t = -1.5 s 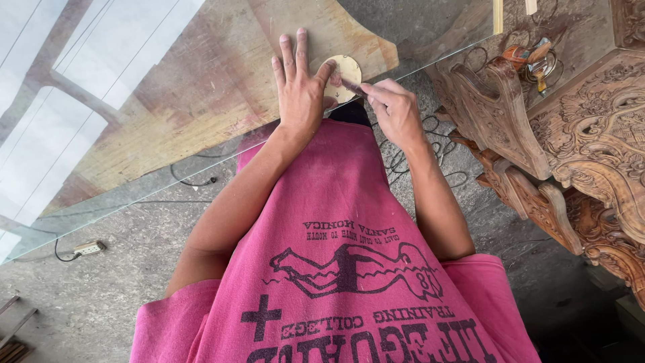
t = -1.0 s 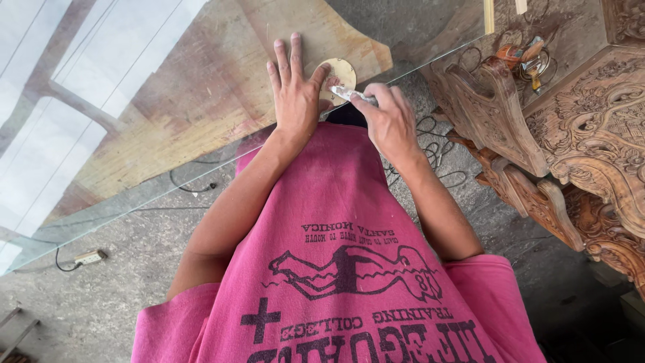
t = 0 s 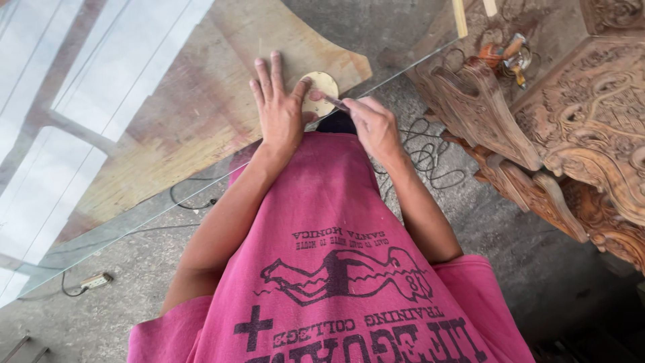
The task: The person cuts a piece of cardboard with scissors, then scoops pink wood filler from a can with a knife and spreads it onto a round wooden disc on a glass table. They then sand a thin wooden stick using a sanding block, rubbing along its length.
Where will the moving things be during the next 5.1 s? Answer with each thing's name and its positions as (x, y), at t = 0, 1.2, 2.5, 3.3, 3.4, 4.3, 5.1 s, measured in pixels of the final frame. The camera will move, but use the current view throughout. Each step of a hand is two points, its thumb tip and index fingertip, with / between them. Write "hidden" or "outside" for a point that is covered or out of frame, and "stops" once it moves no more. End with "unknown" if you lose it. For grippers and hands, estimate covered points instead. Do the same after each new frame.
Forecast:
metal putty knife: (338, 103) (337, 97) (329, 92) (395, 55) stops
thin wooden stick with a reddish spot: (490, 7) (490, 7) (490, 7) outside outside outside outside
left hand: (317, 116)/(311, 73) (316, 118)/(312, 74) (292, 111)/(284, 70) (350, 76)/(340, 22) (368, 76)/(365, 24) (400, 41)/(420, 6) (390, 46)/(409, 10)
right hand: (355, 109)/(348, 96) (356, 105)/(347, 93) (326, 88)/(319, 73) outside outside outside outside

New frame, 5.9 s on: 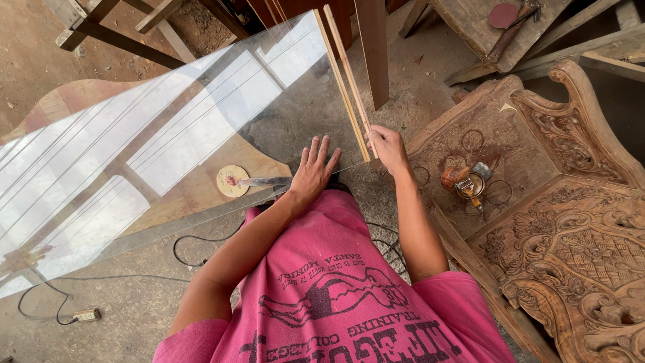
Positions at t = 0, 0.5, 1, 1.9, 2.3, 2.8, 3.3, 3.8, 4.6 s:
thin wooden stick with a reddish spot: (352, 82) (338, 92) (293, 104) (413, 141) (408, 339) outside outside outside outside
left hand: (323, 168)/(339, 146) (342, 140)/(333, 120) (317, 125)/(320, 129) (352, 184)/(349, 192) (358, 315)/(347, 311) outside outside outside outside
right hand: (366, 129)/(361, 122) (376, 147)/(363, 145) (350, 165)/(342, 163) (344, 209)/(349, 196) (345, 320)/(359, 309) outside outside outside outside

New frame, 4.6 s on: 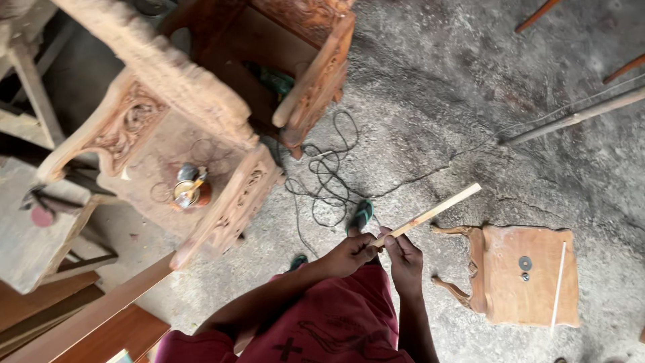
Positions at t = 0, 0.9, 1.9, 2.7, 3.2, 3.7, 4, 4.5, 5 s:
thin wooden stick with a reddish spot: (421, 218) outside (364, 111) (303, 290) (249, 322) (236, 296) (164, 291) (141, 341) (159, 362)
gray and yellow sanding block: (187, 173) (187, 173) (187, 173) (187, 173) (187, 173) (199, 181) (166, 199) (162, 303) (148, 347)
left hand: (376, 248)/(377, 254) (453, 46)/(456, 47) (409, 118)/(412, 118) (347, 293)/(344, 282) (280, 321)/(286, 312) (248, 306)/(256, 302) (181, 290)/(180, 294) (160, 325)/(171, 319) outside/(184, 350)
right hand: (389, 237)/(385, 228) (504, 72)/(493, 74) (402, 32)/(390, 37) (274, 177)/(268, 178) (151, 172)/(152, 167) (191, 185)/(181, 179) (163, 203)/(160, 202) (151, 311)/(151, 317) outside

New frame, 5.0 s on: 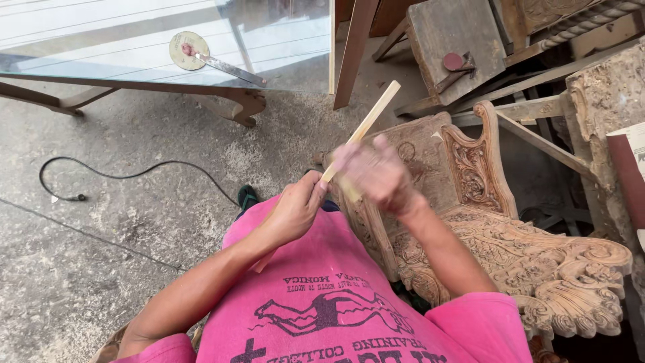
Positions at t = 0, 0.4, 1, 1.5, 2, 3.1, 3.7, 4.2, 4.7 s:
thin wooden stick with a reddish spot: (333, 169) (324, 169) (325, 158) (322, 160) (324, 166) (317, 182) (315, 179) (317, 187) (317, 188)
gray and yellow sanding block: (353, 176) (353, 170) (333, 188) (330, 188) (329, 185) (402, 109) (325, 189) (322, 195) (329, 197)
left hand: (326, 182)/(324, 188) (316, 186)/(312, 194) (308, 188)/(306, 195) (304, 192)/(302, 198) (301, 200)/(302, 206) (305, 202)/(314, 207) (302, 197)/(308, 202) (303, 211)/(308, 216) (306, 211)/(309, 215)
right hand: (351, 169)/(340, 155) (343, 170)/(336, 157) (347, 162)/(333, 153) (345, 161)/(334, 148) (363, 127)/(356, 114) (396, 107)/(393, 87) (326, 185)/(312, 179) (328, 181)/(319, 177) (334, 180)/(322, 176)

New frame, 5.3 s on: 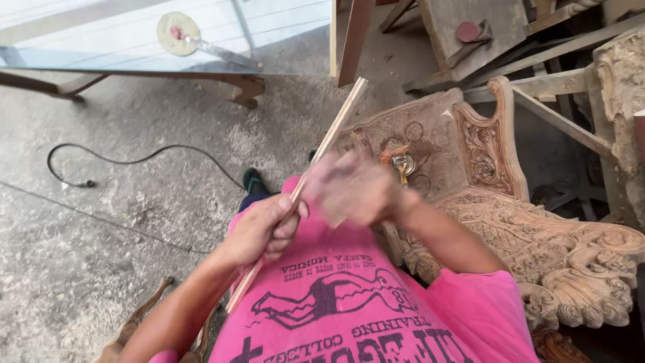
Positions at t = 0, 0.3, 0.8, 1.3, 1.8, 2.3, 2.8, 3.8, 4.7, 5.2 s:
thin wooden stick with a reddish spot: (303, 184) (308, 194) (300, 195) (310, 190) (299, 177) (316, 177) (287, 158) (312, 174) (303, 161) (320, 166)
gray and yellow sanding block: (333, 192) (323, 197) (419, 94) (340, 198) (414, 105) (327, 196) (326, 184) (354, 143) (326, 135) (327, 165)
left hand: (286, 201)/(293, 220) (292, 211)/(306, 228) (282, 206)/(298, 226) (296, 206)/(306, 218) (294, 203)/(291, 200) (302, 208)/(298, 205) (278, 186)/(273, 184) (300, 202)/(295, 200) (298, 187)/(292, 183) (288, 197)/(272, 161)
right hand: (329, 181)/(310, 179) (328, 181)/(313, 176) (416, 104)/(415, 76) (339, 190)/(332, 179) (389, 106)/(383, 101) (322, 175)/(306, 163) (345, 192)/(330, 182) (341, 135)/(329, 115) (328, 141)/(314, 130) (331, 170)/(330, 169)

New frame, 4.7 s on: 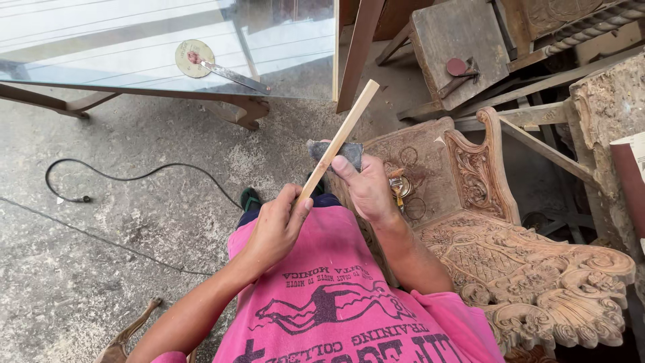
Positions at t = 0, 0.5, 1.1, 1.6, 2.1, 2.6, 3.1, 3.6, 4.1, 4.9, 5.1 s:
thin wooden stick with a reddish spot: (314, 178) (330, 183) (337, 135) (342, 150) (359, 137) (360, 150) (351, 149) (348, 169) (352, 190) (346, 188) (343, 190)
gray and yellow sanding block: (337, 155) (337, 183) (326, 164) (375, 129) (398, 149) (360, 164) (368, 149) (370, 151) (387, 191) (334, 196) (357, 186)
left hand: (310, 202)/(304, 199) (302, 210)/(288, 177) (298, 196)/(309, 196) (303, 218)/(313, 217) (306, 210)/(318, 206) (320, 210)/(326, 198) (314, 218)/(323, 208) (312, 220)/(322, 214) (337, 209)/(336, 216) (319, 208)/(319, 216) (316, 207)/(316, 216)
right hand: (338, 161)/(326, 151) (340, 187)/(339, 186) (328, 168)/(313, 156) (363, 126)/(362, 119) (390, 146)/(386, 127) (361, 162)/(356, 151) (340, 180)/(331, 169) (363, 162)/(361, 146) (375, 195)/(373, 185) (341, 194)/(335, 194) (347, 188)/(346, 182)

